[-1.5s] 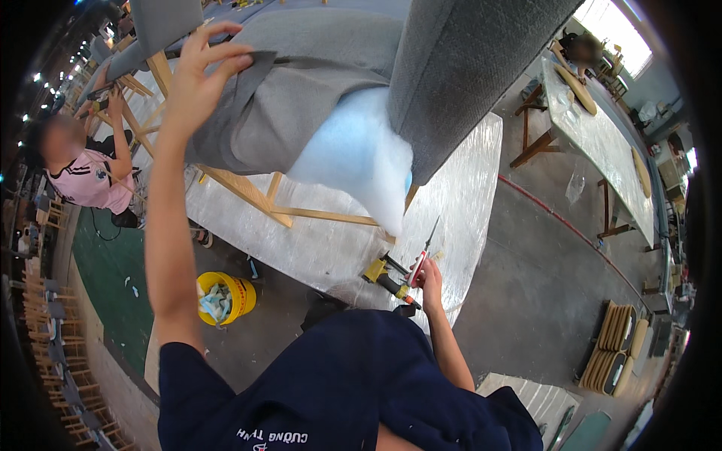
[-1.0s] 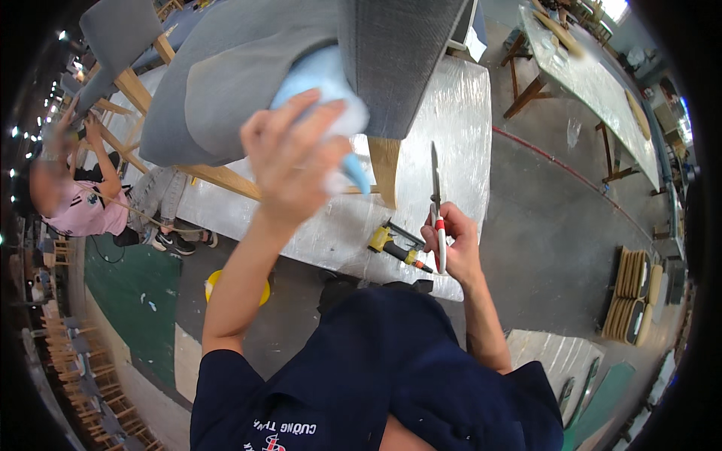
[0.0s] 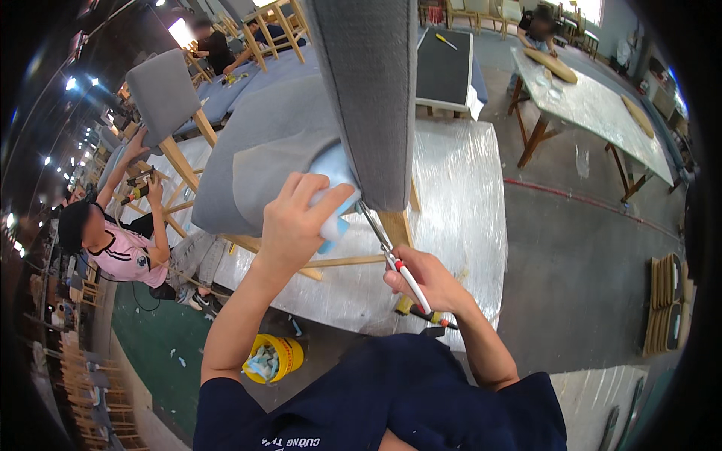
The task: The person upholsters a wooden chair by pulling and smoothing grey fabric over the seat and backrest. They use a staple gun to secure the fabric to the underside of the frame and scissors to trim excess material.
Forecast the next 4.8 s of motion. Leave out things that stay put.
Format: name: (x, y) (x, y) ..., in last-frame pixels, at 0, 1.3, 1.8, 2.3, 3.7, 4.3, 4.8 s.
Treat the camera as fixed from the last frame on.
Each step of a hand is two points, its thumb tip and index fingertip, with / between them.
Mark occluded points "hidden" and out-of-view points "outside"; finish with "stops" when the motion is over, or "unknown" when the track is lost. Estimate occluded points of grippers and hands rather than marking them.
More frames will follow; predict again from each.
red and white scissors: (391, 257) (412, 275) (462, 287) (407, 271) (382, 254) (383, 245) (420, 296)
blue and white seat padding: (335, 186) (330, 190) (348, 197) (347, 195) (341, 196) (338, 199) (334, 199)
small blue foam strip: hidden hidden hidden hidden hidden (379, 198) (387, 226)
left hand: (332, 212)/(344, 190) (330, 198)/(321, 196) (358, 259)/(360, 246) (373, 219)/(373, 213) (372, 231)/(375, 224) (371, 244)/(373, 236) (368, 210)/(378, 199)
right hand: (382, 277)/(395, 274) (402, 287)/(411, 294) (439, 297)/(449, 298) (383, 283)/(406, 253) (368, 255)/(387, 227) (363, 249)/(386, 232) (406, 308)/(426, 311)

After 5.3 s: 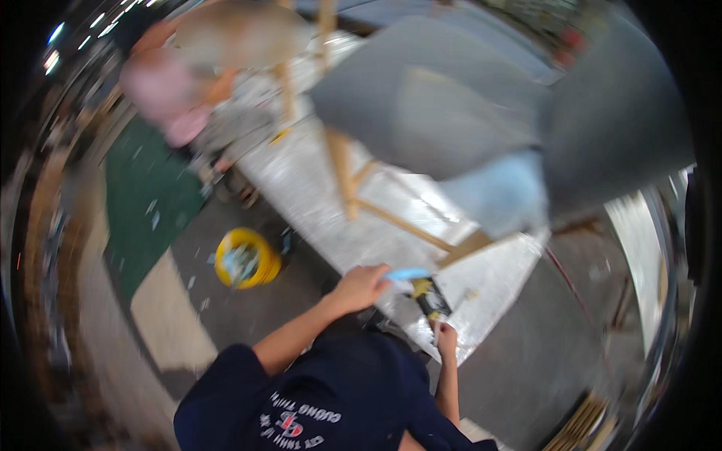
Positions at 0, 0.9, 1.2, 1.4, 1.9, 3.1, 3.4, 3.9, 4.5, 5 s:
red and white scissors: (437, 331) (459, 304) (466, 293) (466, 293) (466, 293) (466, 293) (466, 293) (466, 293) (466, 293) (465, 284)
grey seat cover fabric: (429, 101) (429, 101) (429, 101) (432, 112) (443, 133) (448, 128) (459, 111) (462, 127) (401, 102) (403, 112)
left hand: (384, 286)/(383, 277) (466, 293)/(502, 281) (440, 182)/(460, 201) (501, 122)/(516, 124) (530, 154)/(537, 156) (530, 177)/(528, 177) (517, 207)/(539, 183) (440, 127)/(455, 103) (490, 250)/(493, 220) (443, 211)/(470, 208)
right hand: (431, 319)/(434, 327) (521, 314)/(546, 308) (531, 231)/(566, 225) (542, 215)/(546, 230) (539, 238)/(533, 236) (514, 227)/(498, 233) (520, 231)/(507, 245) (508, 238)/(509, 239) (487, 230)/(478, 236) (456, 288)/(470, 294)

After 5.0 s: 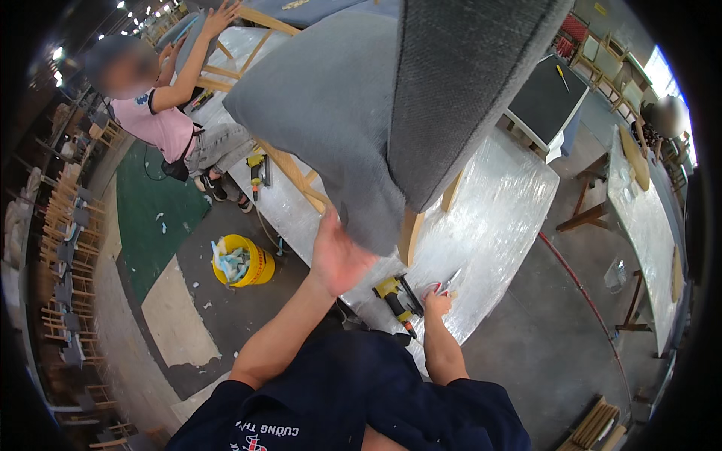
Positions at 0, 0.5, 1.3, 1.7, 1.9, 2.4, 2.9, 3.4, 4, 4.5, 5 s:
red and white scissors: (444, 286) (455, 290) (428, 267) (393, 247) (388, 240) (383, 238) (420, 282) (438, 243) (397, 298) (389, 273) (392, 281)
grey seat cover fabric: (322, 113) (317, 103) (314, 115) (324, 129) (325, 120) (324, 114) (325, 119) (333, 119) (332, 123) (330, 112) (328, 110)
left hand: (334, 204)/(375, 199) (396, 269)/(399, 244) (410, 195)/(384, 171) (368, 183)/(370, 175) (366, 180)/(367, 174) (368, 184)/(370, 180) (294, 207)/(351, 188) (380, 204)/(388, 189) (387, 238)/(386, 237) (391, 241)/(392, 233) (384, 232)/(387, 234)
right hand: (434, 290)/(450, 297) (442, 295)/(445, 293) (409, 291)/(418, 278) (371, 268)/(392, 267) (370, 257)/(381, 267) (363, 245)/(363, 254) (390, 282)/(400, 280) (413, 216)/(434, 229) (378, 295)/(394, 291) (371, 271)/(394, 268) (373, 277)/(399, 276)

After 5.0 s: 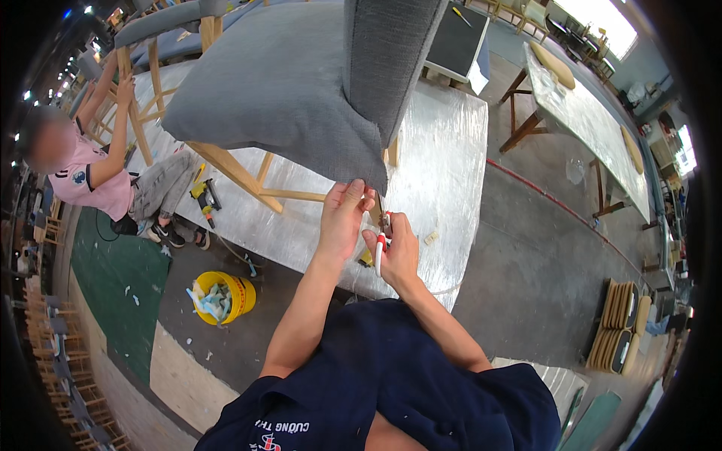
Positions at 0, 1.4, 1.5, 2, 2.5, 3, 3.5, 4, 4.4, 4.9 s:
red and white scissors: (381, 229) (373, 220) (373, 218) (367, 229) (367, 232) (353, 220) (315, 204) (322, 183) (328, 196) (341, 241)
grey seat cover fabric: (271, 90) (274, 93) (275, 93) (284, 95) (291, 103) (281, 102) (268, 93) (284, 86) (280, 92) (287, 110)
left hand: (358, 182)/(361, 184) (361, 197)/(360, 199) (360, 198)/(360, 200) (356, 209)/(360, 204) (354, 211)/(359, 206) (334, 218)/(334, 208) (273, 205)/(281, 201) (272, 192)/(276, 191) (266, 209)/(272, 205) (348, 200)/(353, 191)
right hand: (364, 232)/(386, 221) (352, 229)/(376, 225) (350, 226)/(373, 220) (338, 234)/(362, 233) (331, 229)/(356, 233) (325, 217)/(347, 227) (291, 197)/(308, 220) (293, 171)/(304, 200) (286, 181)/(312, 213) (306, 222)/(331, 247)

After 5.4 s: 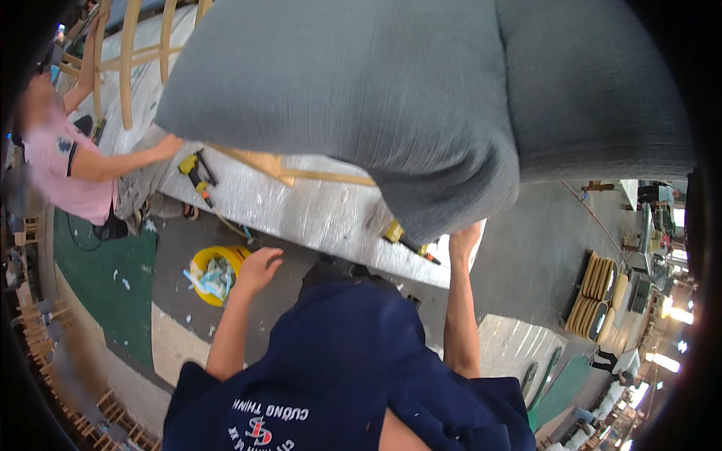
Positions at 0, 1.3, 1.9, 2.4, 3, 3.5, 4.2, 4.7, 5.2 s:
grey seat cover fabric: (361, 96) (318, 45) (296, 50) (296, 46) (311, 47) (315, 50) (350, 67) (309, 68) (300, 63)
left hand: (278, 256)/(281, 252) (482, 175)/(499, 69) (432, 188)/(466, 195) (439, 187)/(477, 196) (456, 214)/(448, 198) (502, 151)/(495, 153) (496, 133)/(518, 26) (485, 197)/(508, 58) (449, 195)/(483, 98)
right hand: (460, 213)/(464, 208) (458, 200)/(446, 205) (461, 189)/(467, 184) (428, 196)/(449, 190) (418, 216)/(432, 216) (416, 205)/(429, 209) (428, 208)/(434, 211) (426, 213)/(428, 212) (428, 201)/(434, 206)

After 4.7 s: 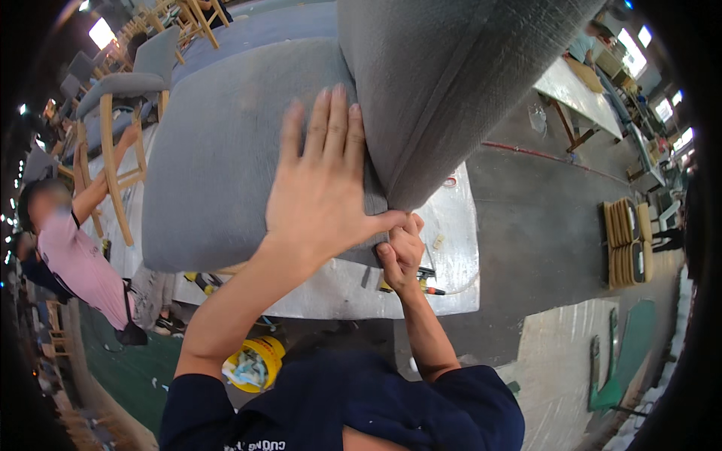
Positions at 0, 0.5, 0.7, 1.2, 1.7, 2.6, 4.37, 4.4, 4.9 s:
grey seat cover fabric: (259, 158) (263, 161) (256, 158) (270, 161) (273, 156) (290, 175) (323, 195) (325, 194) (339, 193)
left hand: (395, 212)/(343, 88) (379, 225)/(354, 131) (378, 215)/(351, 127) (377, 208)/(363, 112) (377, 196)/(357, 119) (380, 206)/(357, 133) (364, 205)/(348, 133) (365, 205)/(349, 132) (371, 198)/(359, 137)
right hand: (375, 249)/(383, 249) (375, 237)/(386, 241) (374, 229)/(385, 236) (373, 240)/(382, 245) (378, 216)/(372, 225) (376, 221)/(370, 231) (370, 213)/(361, 201) (370, 216)/(363, 204) (380, 214)/(377, 202)

